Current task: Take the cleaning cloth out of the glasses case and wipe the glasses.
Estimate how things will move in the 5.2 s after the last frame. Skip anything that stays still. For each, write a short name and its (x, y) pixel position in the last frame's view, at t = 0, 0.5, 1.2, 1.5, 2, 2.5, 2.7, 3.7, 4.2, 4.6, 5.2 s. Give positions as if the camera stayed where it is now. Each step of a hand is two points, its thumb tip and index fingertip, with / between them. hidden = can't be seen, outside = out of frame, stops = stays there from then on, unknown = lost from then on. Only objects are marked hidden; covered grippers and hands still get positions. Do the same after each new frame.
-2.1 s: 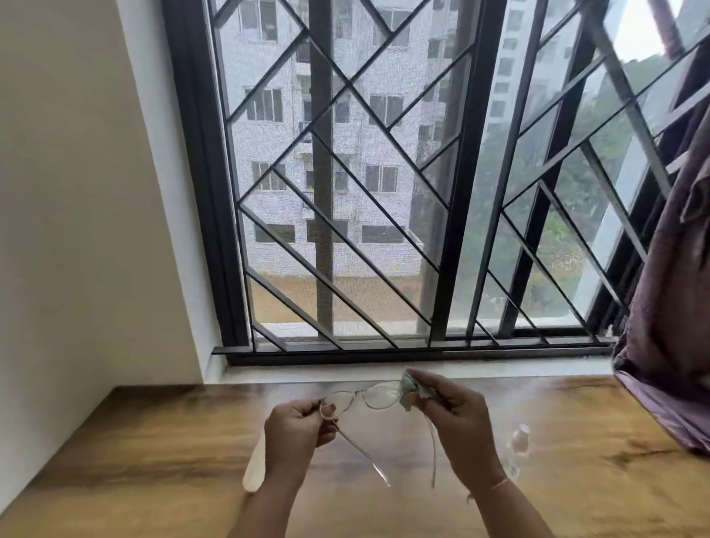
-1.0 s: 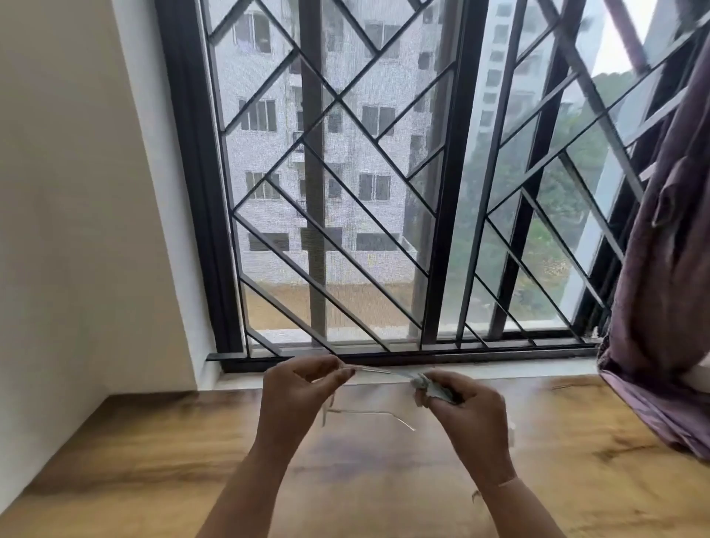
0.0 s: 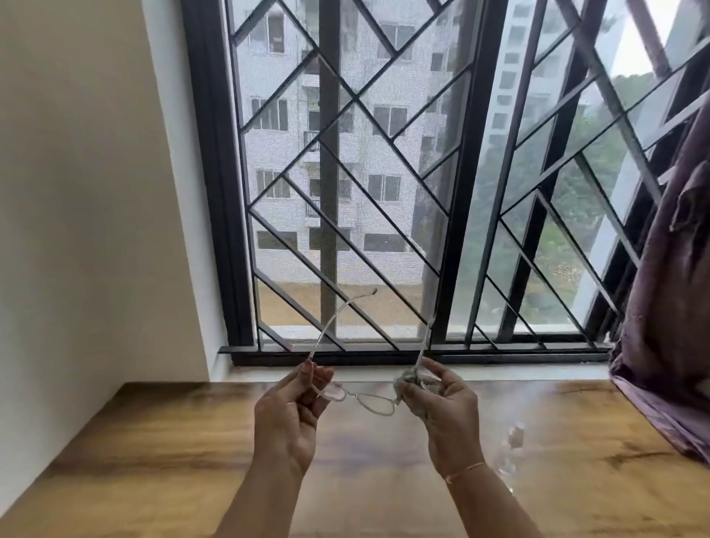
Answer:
clear-framed glasses: (355, 396) (357, 392) (349, 401) (362, 388) (366, 408) (372, 397) (372, 393) (396, 396) (397, 395) (388, 379) (382, 384)
light green cleaning cloth: (416, 384) (455, 341) (475, 358) (443, 386) (440, 435) (445, 493) (457, 496) stops
left hand: (313, 368)/(315, 366) (324, 357)/(328, 354) (326, 369)/(323, 362) (361, 387)/(361, 384) (329, 387)/(339, 384) (334, 382)/(339, 379) (332, 380)/(339, 374) (348, 384)/(350, 370) (347, 381)/(351, 362) (352, 364)/(357, 357) (354, 373)/(357, 367)
right hand: (399, 388)/(418, 361) (430, 348)/(453, 316) (455, 364)/(464, 355) (429, 387)/(430, 380) (427, 436)/(429, 431) (436, 537)/(442, 513) (423, 472)/(434, 452) (444, 393)/(434, 377) (439, 393)/(430, 382) (429, 374)/(421, 368) (416, 381)/(418, 378)

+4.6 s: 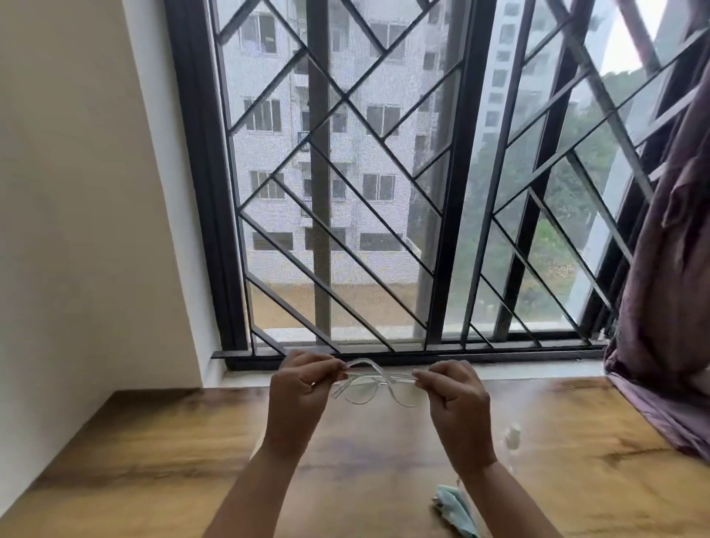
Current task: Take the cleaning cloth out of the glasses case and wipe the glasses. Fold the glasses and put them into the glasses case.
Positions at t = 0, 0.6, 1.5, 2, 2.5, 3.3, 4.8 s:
clear-framed glasses: (382, 384) (376, 389) (349, 367) (351, 374) (374, 399) (372, 477) (376, 482)
cream plastic glasses case: (261, 458) (261, 458) (261, 458) (261, 458) (261, 458) (261, 458) (296, 426)
left hand: (344, 369)/(349, 362) (347, 378)/(350, 372) (346, 366)/(345, 355) (354, 380)/(354, 366) (329, 412)/(330, 392) (332, 470)/(336, 457) (299, 471)/(243, 425)
right hand: (423, 378)/(415, 371) (410, 385)/(411, 382) (429, 350)/(419, 334) (403, 384)/(402, 359) (424, 394)/(416, 383) (419, 480)/(406, 473) (367, 434)/(361, 414)

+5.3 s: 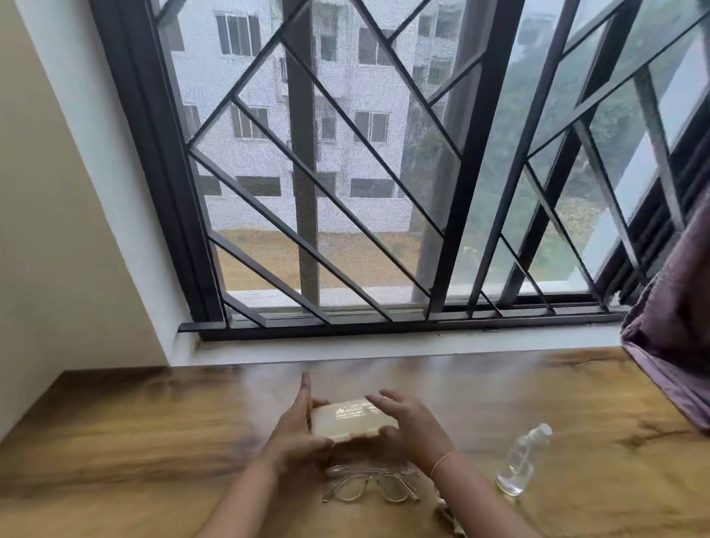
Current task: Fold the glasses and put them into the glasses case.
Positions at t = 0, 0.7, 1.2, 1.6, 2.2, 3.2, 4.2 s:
clear-framed glasses: (372, 483) (372, 483) (372, 483) (371, 483) (366, 416) (359, 426) hidden
left hand: (331, 446)/(302, 372) (330, 450)/(297, 373) (333, 452)/(293, 379) (338, 450)/(293, 378) (338, 452)/(292, 378) (337, 447)/(300, 382) (332, 446)/(328, 402)
right hand: (385, 427)/(366, 390) (382, 393)/(382, 391) (411, 412)/(405, 393) (423, 478)/(404, 466) (415, 417)/(402, 412) (401, 427)/(395, 412) (393, 425)/(397, 408)

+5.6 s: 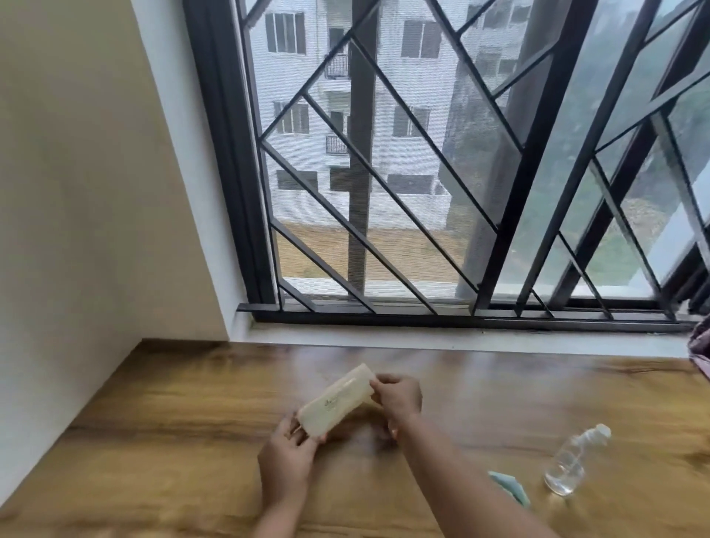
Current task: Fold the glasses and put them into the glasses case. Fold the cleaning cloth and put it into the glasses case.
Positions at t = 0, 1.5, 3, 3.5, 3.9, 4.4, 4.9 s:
light green cleaning cloth: (509, 488) (509, 488) (477, 234) (502, 323) (537, 348) (484, 294) (503, 348)
cream plastic glasses case: (336, 400) (279, 435) stops
left hand: (322, 443)/(299, 413) (355, 454)/(330, 433) (384, 222)/(402, 215) (479, 200)/(477, 181) (478, 251)/(499, 197) (458, 230)/(490, 186) (429, 242)/(524, 204)
right hand: (367, 383)/(370, 380) (478, 437)/(479, 406) (519, 228)/(512, 208) (468, 252)/(485, 225) (519, 272)/(527, 257) (487, 256)/(503, 224) (483, 311)/(490, 313)

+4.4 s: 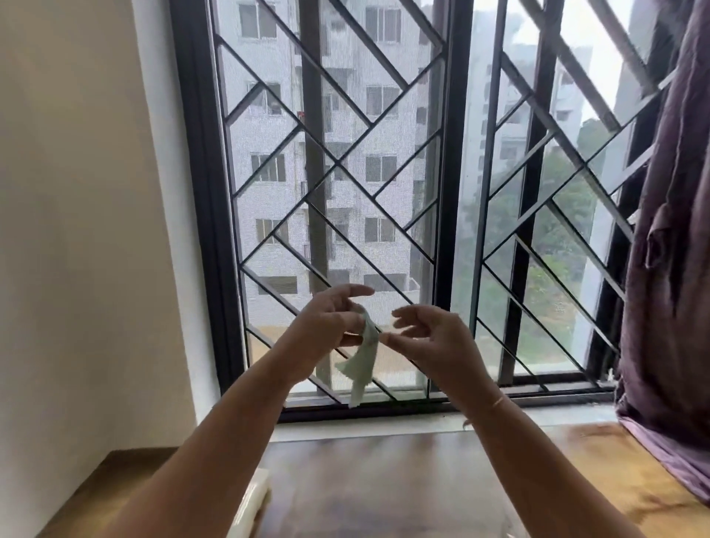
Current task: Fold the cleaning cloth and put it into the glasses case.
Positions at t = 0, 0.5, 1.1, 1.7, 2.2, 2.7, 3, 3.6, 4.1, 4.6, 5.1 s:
light green cleaning cloth: (362, 357) (368, 385) (359, 357) (363, 408) (357, 375) (363, 354) (365, 354) (367, 355) (362, 402) (362, 426) (370, 440)
left hand: (361, 323)/(378, 295) (344, 332)/(395, 304) (310, 316)/(330, 313) (334, 382)/(327, 374) (306, 357)/(314, 344) (320, 334)/(323, 324) (311, 337)/(318, 327) (326, 344)/(321, 341) (332, 386)/(327, 392) (369, 369)/(363, 406) (353, 418)/(366, 462)
right hand: (379, 338)/(391, 317) (381, 374)/(382, 374) (402, 346)/(392, 342) (398, 387)/(390, 391) (398, 357)/(394, 340) (403, 351)/(401, 335) (408, 336)/(407, 328) (409, 339)/(411, 335) (389, 381)/(391, 381) (355, 404)/(358, 410) (380, 423)/(373, 423)

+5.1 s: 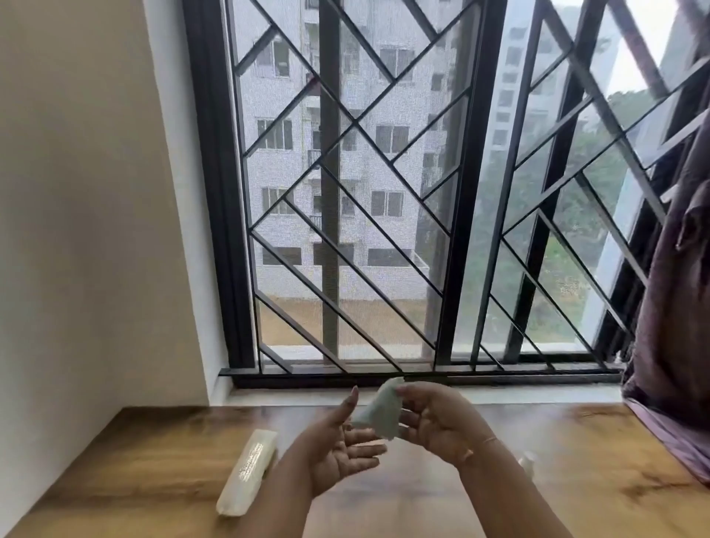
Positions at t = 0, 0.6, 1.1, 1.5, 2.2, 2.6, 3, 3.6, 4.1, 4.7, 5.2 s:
light green cleaning cloth: (384, 409) (385, 436) (384, 432) (374, 446) (368, 487) (368, 485) (371, 484) (401, 501) hidden hidden hidden
cream plastic glasses case: (247, 473) (247, 473) (247, 473) (247, 473) (247, 473) (247, 473) (254, 462) (350, 477) (338, 481) (335, 476) (331, 475)
left hand: (365, 387)/(376, 430) (366, 436)/(364, 416) (351, 432)/(362, 399) (355, 447)/(351, 416) (350, 491)/(352, 475) (308, 459)/(306, 458) (273, 504)/(234, 476) (346, 510)/(321, 447) (328, 512)/(291, 443) (323, 510)/(287, 433) (318, 511)/(285, 435)
right hand: (392, 393)/(385, 393) (404, 452)/(401, 424) (411, 437)/(396, 417) (389, 463)/(392, 432) (376, 498)/(369, 486) (372, 494)/(367, 485) (376, 493)/(370, 481) (399, 492)/(394, 492) outside/(356, 509) (360, 480)/(358, 475) (356, 488)/(359, 477)

